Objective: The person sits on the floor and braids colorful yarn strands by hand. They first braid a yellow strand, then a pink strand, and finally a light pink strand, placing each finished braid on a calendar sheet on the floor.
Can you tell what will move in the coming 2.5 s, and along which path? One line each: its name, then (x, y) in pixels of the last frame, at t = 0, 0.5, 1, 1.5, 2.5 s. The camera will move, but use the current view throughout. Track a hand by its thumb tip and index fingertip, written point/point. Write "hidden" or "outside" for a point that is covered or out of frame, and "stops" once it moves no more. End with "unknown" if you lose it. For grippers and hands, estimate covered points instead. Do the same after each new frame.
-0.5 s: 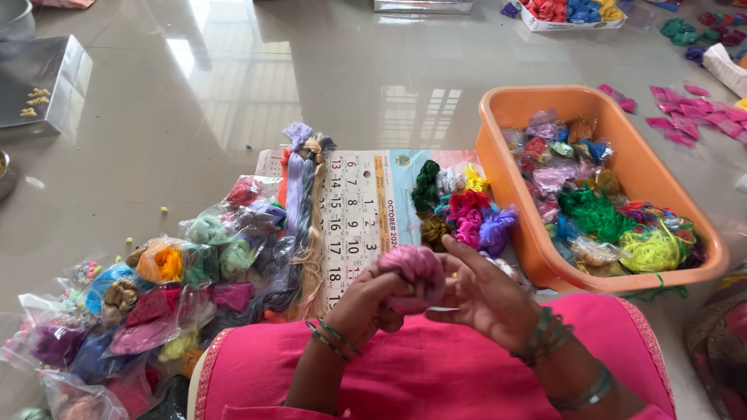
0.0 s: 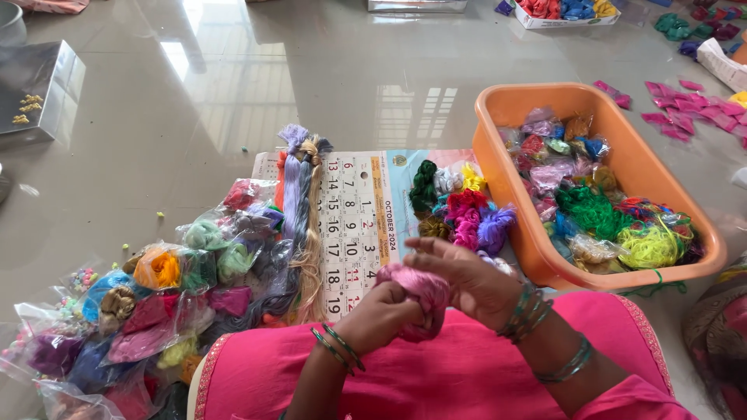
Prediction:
light pink yarn strand: (418, 296) (439, 262) (477, 238) (482, 236) (426, 272)
left hand: (419, 308)/(427, 315) (409, 296)/(413, 292) (375, 250)/(379, 282) (387, 270)/(401, 284) (363, 253)/(369, 267)
right hand: (418, 256)/(406, 242) (461, 220)/(445, 207) (536, 182)/(528, 192) (554, 191)/(549, 180) (480, 306)/(471, 297)

